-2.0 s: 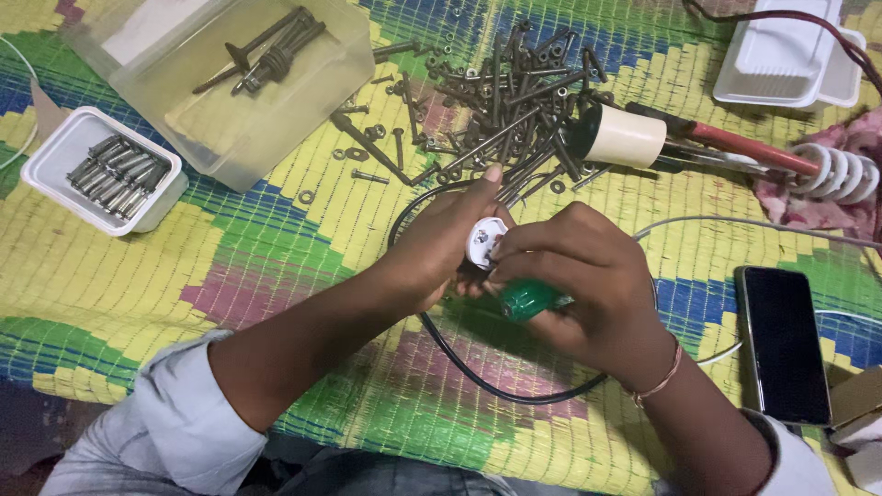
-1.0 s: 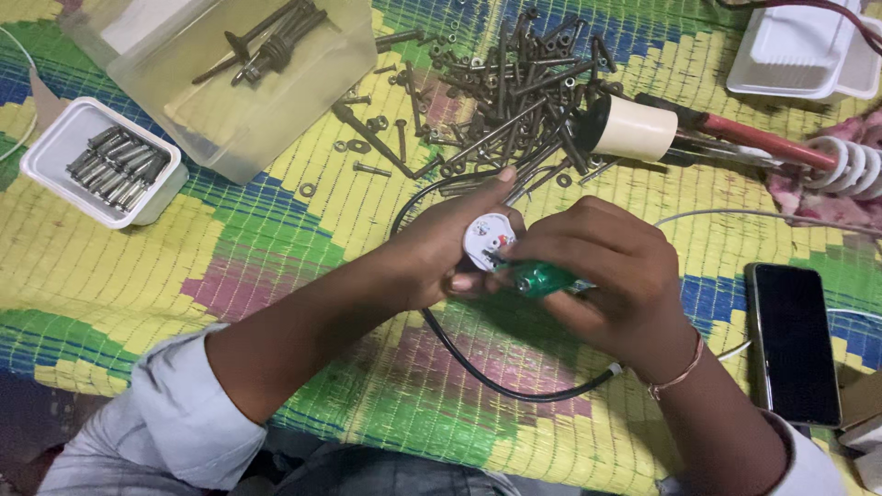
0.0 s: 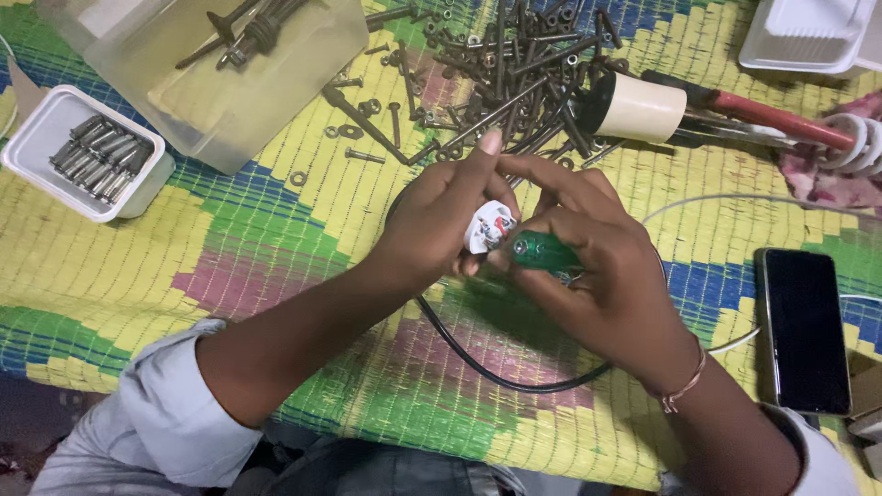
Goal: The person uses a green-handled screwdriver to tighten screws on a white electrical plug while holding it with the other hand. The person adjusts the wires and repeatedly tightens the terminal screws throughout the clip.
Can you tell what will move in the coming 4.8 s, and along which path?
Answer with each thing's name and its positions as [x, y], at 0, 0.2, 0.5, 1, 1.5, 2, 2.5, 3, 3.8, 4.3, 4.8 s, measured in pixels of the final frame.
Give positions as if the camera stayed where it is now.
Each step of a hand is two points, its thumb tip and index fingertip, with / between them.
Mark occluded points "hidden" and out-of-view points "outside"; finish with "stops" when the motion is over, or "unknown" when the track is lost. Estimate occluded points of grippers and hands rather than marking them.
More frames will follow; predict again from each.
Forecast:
white round electrical plug: [489, 227] [487, 222] [484, 217] [484, 214] [483, 213] [481, 213] [489, 211] [489, 192] [496, 202] [515, 189] [537, 171]
green-handled screwdriver: [544, 252] [543, 253] [535, 251] [530, 247] [529, 239] [521, 238] [587, 220] [575, 218] [554, 239] [591, 222] [602, 212]
left hand: [487, 138]/[510, 223] [482, 137]/[511, 212] [477, 137]/[497, 212] [474, 140]/[494, 202] [472, 144]/[490, 207] [475, 150]/[489, 204] [471, 128]/[521, 201] [460, 109]/[508, 199] [475, 123]/[514, 202] [513, 197]/[525, 172] [533, 204]/[559, 124]
right hand: [506, 272]/[505, 257] [504, 269]/[502, 247] [498, 264]/[503, 241] [495, 259]/[504, 235] [496, 245]/[497, 230] [492, 241]/[495, 223] [528, 221]/[531, 195] [520, 239]/[523, 223] [503, 233]/[512, 224] [536, 213]/[555, 216] [545, 211]/[549, 210]

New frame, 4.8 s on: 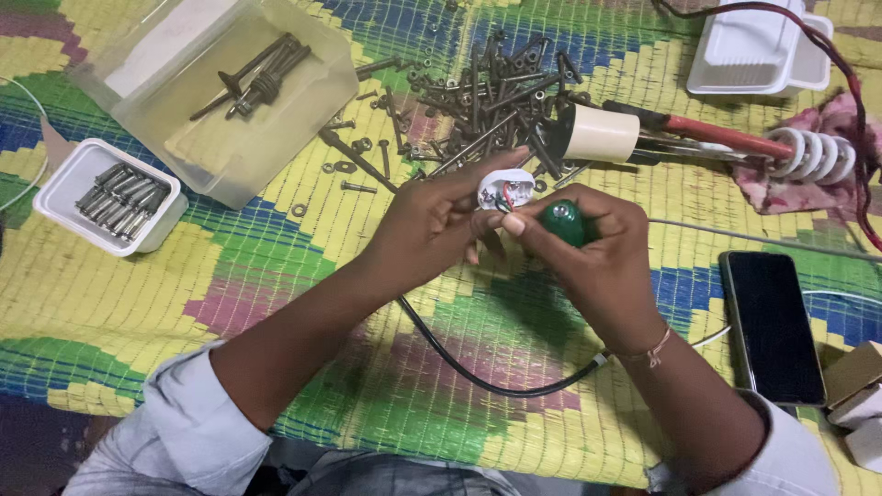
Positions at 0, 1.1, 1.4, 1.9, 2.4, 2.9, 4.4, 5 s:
white round electrical plug: [504, 190] [491, 202] [490, 212] [499, 216] [500, 217] [500, 220] [493, 214] [493, 214]
green-handled screwdriver: [564, 223] [730, 236] [771, 226] [692, 224] [669, 228] [665, 234] [653, 197] [648, 211]
left hand: [504, 219]/[521, 150] [492, 209]/[510, 203] [497, 220]/[511, 218] [505, 226]/[519, 218] [507, 232]/[516, 223] [504, 232]/[514, 233] [499, 226]/[511, 221] [498, 225]/[510, 222]
right hand: [514, 225]/[519, 224] [782, 215]/[731, 168] [798, 201]/[771, 199] [755, 203]/[739, 195] [705, 238]/[705, 196] [688, 237]/[690, 209] [611, 208]/[644, 173] [607, 220]/[628, 185]

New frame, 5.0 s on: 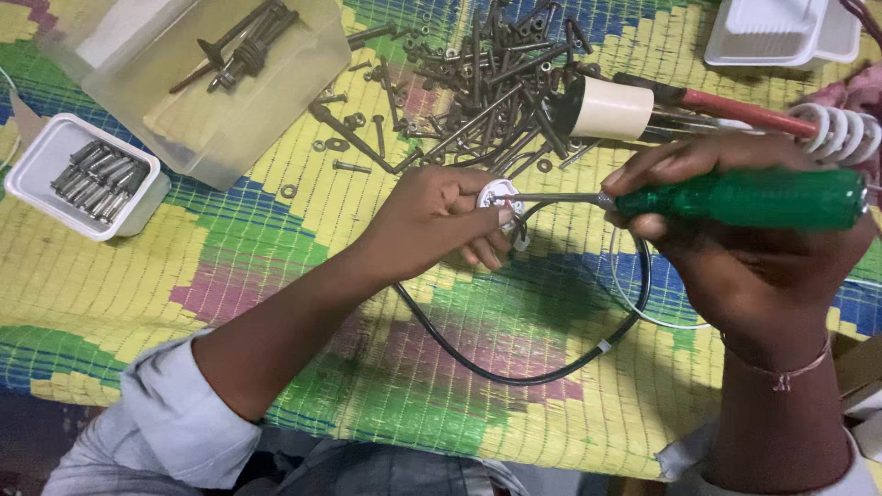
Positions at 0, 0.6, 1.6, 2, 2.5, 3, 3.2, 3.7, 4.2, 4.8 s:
white round electrical plug: [500, 200] [498, 199] [496, 202] [494, 199] [496, 196] [494, 191] [488, 188] [492, 182] [464, 136] [453, 128]
green-handled screwdriver: [682, 201] [665, 245] [664, 227] [666, 209] [673, 237] [688, 200] [541, 191] [581, 179] [580, 172] [603, 191]
left hand: [506, 212]/[518, 209] [505, 213]/[513, 217] [501, 215]/[510, 218] [502, 214]/[508, 221] [503, 213]/[511, 210] [505, 202]/[513, 199] [495, 203]/[507, 198] [502, 195]/[507, 194] [470, 155]/[481, 125] [460, 145]/[471, 124]
right hand: [633, 210]/[661, 170] [611, 231]/[623, 210] [579, 247]/[618, 185] [573, 228]/[573, 194] [556, 206]/[588, 238] [620, 167]/[658, 63] [550, 247]/[546, 123] [549, 204]/[576, 133] [561, 205]/[558, 129] [591, 207]/[590, 167]

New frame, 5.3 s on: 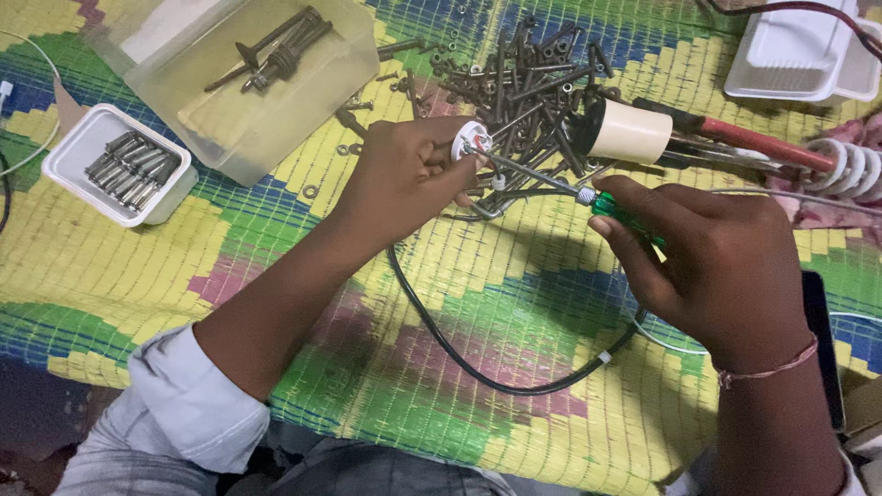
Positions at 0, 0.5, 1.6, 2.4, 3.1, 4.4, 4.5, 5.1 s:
white round electrical plug: [471, 142] [462, 145] [470, 150] [466, 144] [469, 142] [481, 137] [495, 148] [526, 195]
green-handled screwdriver: [611, 207] [600, 208] [607, 210] [595, 202] [595, 212] [659, 150] [639, 161] [595, 218]
left hand: [477, 159]/[487, 134] [469, 159]/[469, 149] [472, 166]/[483, 148] [469, 163]/[475, 136] [474, 161]/[473, 133] [487, 156]/[490, 119] [493, 158]/[504, 131] [519, 199]/[544, 173]
right hand: [598, 226]/[596, 188] [581, 225]/[605, 194] [592, 225]/[614, 209] [587, 216]/[600, 189] [579, 228]/[599, 206] [669, 158]/[657, 155] [651, 167]/[630, 163] [536, 233]/[561, 217]

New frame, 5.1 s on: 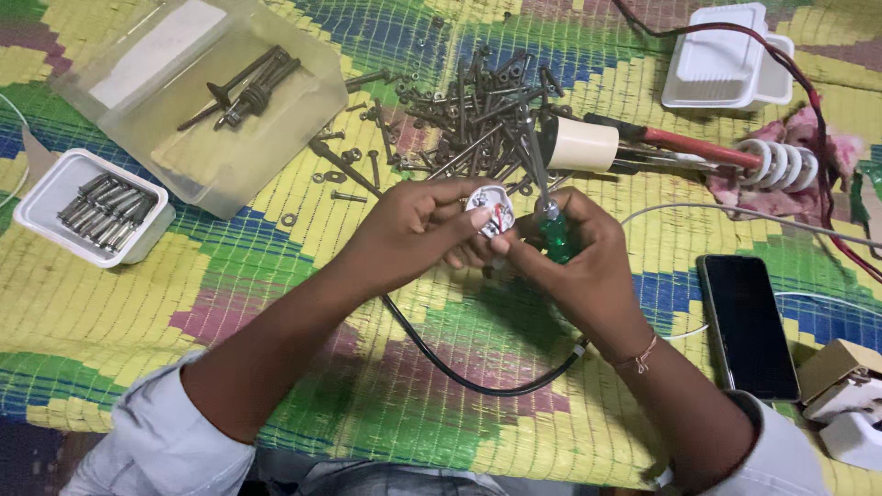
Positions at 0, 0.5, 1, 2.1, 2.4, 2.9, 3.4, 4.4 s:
white round electrical plug: [489, 211] [493, 220] [492, 228] [484, 236] [480, 245] [481, 243] [482, 245] [460, 211]
green-handled screwdriver: [553, 227] [553, 231] [551, 241] [535, 233] [523, 230] [519, 237] [526, 244] [561, 221]
left hand: [483, 214]/[503, 190] [478, 227]/[500, 199] [488, 240]/[500, 225] [483, 236]/[491, 235] [492, 260]/[489, 248] [485, 248]/[487, 243] [480, 245]/[490, 238] [465, 211]/[467, 214]
right hand: [501, 245]/[522, 229] [509, 260]/[529, 233] [509, 266]/[529, 246] [499, 265]/[515, 243] [500, 275]/[503, 240] [514, 275]/[496, 230] [507, 275]/[501, 247] [519, 254]/[536, 233]

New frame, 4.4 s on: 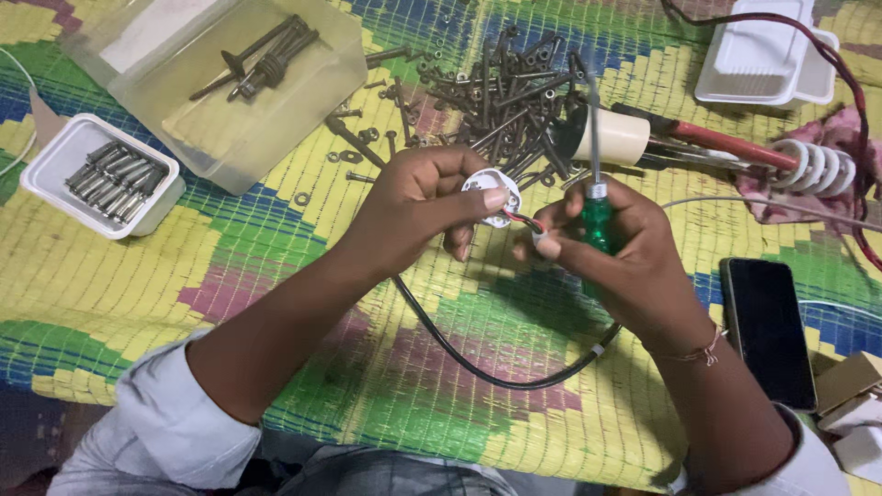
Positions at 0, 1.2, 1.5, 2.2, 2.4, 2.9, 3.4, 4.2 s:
white round electrical plug: [491, 197] [495, 203] [498, 199] [501, 203] [506, 209] [501, 212] [507, 222] [507, 214]
green-handled screwdriver: [597, 214] [588, 238] [586, 241] [586, 233] [590, 255] [583, 246] [587, 257] hidden
left hand: [498, 197]/[497, 200] [513, 216]/[504, 211] [514, 206]/[507, 202] [517, 217]/[511, 209] [518, 224]/[510, 213] [515, 221]/[511, 214] [521, 251]/[506, 219] [506, 250]/[510, 181]
right hand: [549, 245]/[568, 225] [539, 237]/[533, 220] [542, 229]/[539, 217] [542, 231]/[540, 209] [538, 235]/[530, 214] [538, 232]/[522, 244] [537, 236]/[545, 224] [535, 244]/[523, 242]

